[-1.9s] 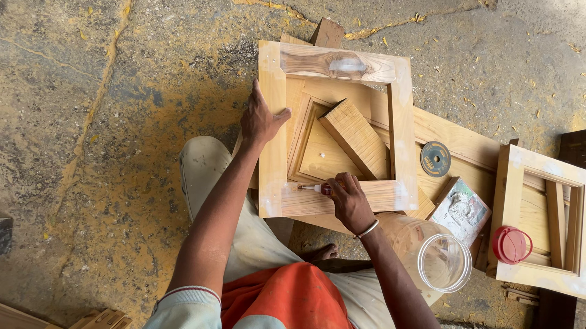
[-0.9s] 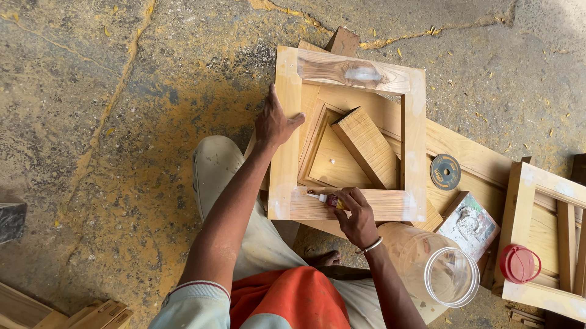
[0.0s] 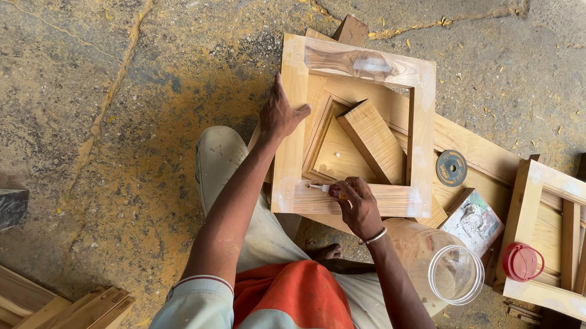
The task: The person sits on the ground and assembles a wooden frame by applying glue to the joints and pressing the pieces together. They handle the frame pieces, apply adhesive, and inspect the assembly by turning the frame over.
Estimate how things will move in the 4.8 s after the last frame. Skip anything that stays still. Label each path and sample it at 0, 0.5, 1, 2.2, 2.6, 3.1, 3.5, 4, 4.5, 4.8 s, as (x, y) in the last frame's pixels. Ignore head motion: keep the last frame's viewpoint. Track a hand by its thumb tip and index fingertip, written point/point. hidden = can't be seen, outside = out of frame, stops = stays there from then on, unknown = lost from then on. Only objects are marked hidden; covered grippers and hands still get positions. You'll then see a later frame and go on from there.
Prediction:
small glue bottle with white nozzle: (335, 190) (332, 191) (333, 189) (358, 234) (360, 225) (362, 220) stops
left hand: (310, 108)/(274, 72) (311, 108)/(274, 72) (309, 107)/(273, 72) (308, 107)/(274, 71) (307, 105)/(273, 70) (303, 106)/(270, 70) (303, 106)/(268, 72) (306, 104)/(274, 95) stops
right hand: (337, 199)/(338, 182) (336, 199)/(335, 182) (335, 197)/(337, 181) (347, 241)/(354, 225) (350, 226)/(356, 216) (343, 255)/(352, 243) (377, 225)/(381, 220) (379, 227)/(383, 221) (365, 241)/(366, 241) (363, 247)/(367, 256)

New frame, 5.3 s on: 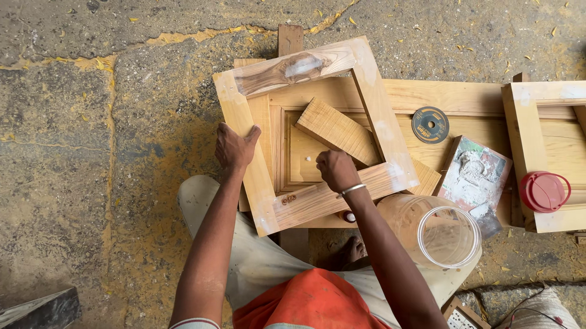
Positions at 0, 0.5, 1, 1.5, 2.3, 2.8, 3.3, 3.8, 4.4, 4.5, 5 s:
square wooden frame with dark knot: (315, 133) (314, 132) (311, 132) (313, 128) (316, 127) (315, 138) (312, 130) (315, 140) (304, 141) (301, 147) (254, 165)
left hand: (259, 129)/(229, 130) (258, 128)/(228, 129) (256, 128)/(227, 129) (256, 124)/(227, 126) (258, 123)/(227, 124) (288, 141)/(267, 123) (351, 166)/(329, 175) (343, 170)/(322, 189) (326, 163)/(299, 182) (317, 167)/(286, 186) (259, 195)/(223, 202)
right hand: (318, 164)/(321, 165) (304, 154)/(302, 153) (314, 173)/(315, 174) (321, 232)/(321, 224) (327, 233)/(326, 217) (345, 240)/(344, 229) (349, 250)/(350, 243) (351, 252)/(352, 246) (380, 270)/(385, 267) (388, 271)/(392, 267) (339, 187)/(320, 189)

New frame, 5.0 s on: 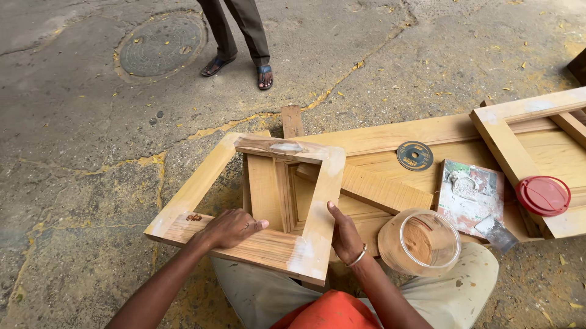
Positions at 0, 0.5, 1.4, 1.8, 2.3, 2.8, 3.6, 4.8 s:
square wooden frame with dark knot: (256, 196) (258, 199) (276, 150) (317, 153) (311, 168) (297, 167) (310, 174) (318, 180)
left hand: (264, 224)/(236, 235) (205, 259)/(197, 263) (227, 206)/(229, 196) (237, 193)/(238, 179) (229, 189)/(227, 173) (224, 189)/(212, 167) (231, 197)/(218, 176) (234, 202)/(229, 186)
right hand: (330, 206)/(316, 213) (316, 217)/(310, 219) (297, 224)/(293, 221) (288, 212)/(287, 208) (308, 234)/(308, 241) (364, 280)/(375, 272) (340, 245)/(345, 235) (292, 183)/(295, 175)

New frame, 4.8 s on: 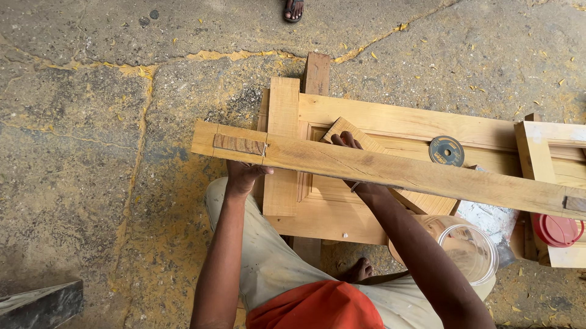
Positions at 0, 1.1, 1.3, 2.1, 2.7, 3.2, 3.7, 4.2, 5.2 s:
square wooden frame with dark knot: (375, 170) (374, 168) (369, 167) (367, 169) (368, 170) (366, 170) (366, 158) (343, 148) (357, 155)
small glue bottle with white nozzle: hidden (348, 179) (358, 187) (356, 187) (356, 187) (356, 186) (369, 219) (364, 233) (364, 233)
left hand: (271, 169)/(261, 146) (271, 168)/(261, 142) (274, 169)/(265, 148) (275, 170)/(265, 148) (276, 171)/(266, 150) (275, 172)/(264, 150) (267, 166)/(251, 132) (260, 159)/(237, 124) (271, 175)/(249, 142)
right hand: (328, 158)/(334, 150) (349, 183)/(351, 176) (356, 197)/(362, 187) (362, 196)/(364, 191) (359, 194)/(359, 188) (362, 194)/(361, 188) (363, 225)/(371, 212) (367, 244)/(376, 226) (427, 236)/(433, 243)

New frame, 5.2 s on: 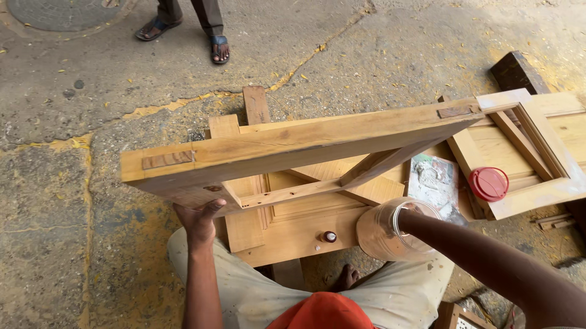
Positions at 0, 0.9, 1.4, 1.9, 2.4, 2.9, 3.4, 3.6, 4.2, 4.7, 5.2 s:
square wooden frame with dark knot: (298, 164) (302, 164) (303, 167) (314, 167) (324, 171) (323, 171) (322, 174) (326, 175) (325, 170) (319, 169) (324, 175)
left hand: (221, 202)/(193, 176) (225, 202)/(196, 176) (224, 203)/(194, 177) (229, 205)/(208, 181) (230, 207)/(216, 187) (228, 212)/(218, 189) (228, 211)/(215, 188) (231, 212)/(215, 190) (228, 209)/(211, 184) stops
right hand: (382, 224)/(389, 229) (389, 231)/(399, 237) (425, 226)/(426, 228) (299, 193)/(300, 192) (297, 196)/(297, 193) (296, 197)/(296, 194) (299, 199)/(297, 196) (299, 198)/(302, 189) (300, 198)/(301, 195) (296, 191)/(297, 191) (281, 195)/(272, 184)

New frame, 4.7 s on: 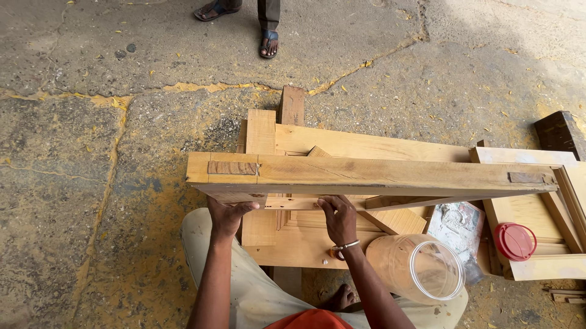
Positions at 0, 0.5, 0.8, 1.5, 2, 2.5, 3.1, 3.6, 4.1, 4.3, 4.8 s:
square wooden frame with dark knot: (353, 185) (357, 193) (362, 194) (357, 191) stops
right hand: (320, 201)/(321, 200) (300, 200)/(294, 186) (301, 198)/(294, 185) (312, 197)/(309, 189) (328, 216)/(333, 205) (323, 213)/(326, 202) (316, 209)/(321, 203) (329, 205)/(329, 203) (321, 206)/(322, 205) (320, 204)/(320, 204) (325, 207)/(318, 202)

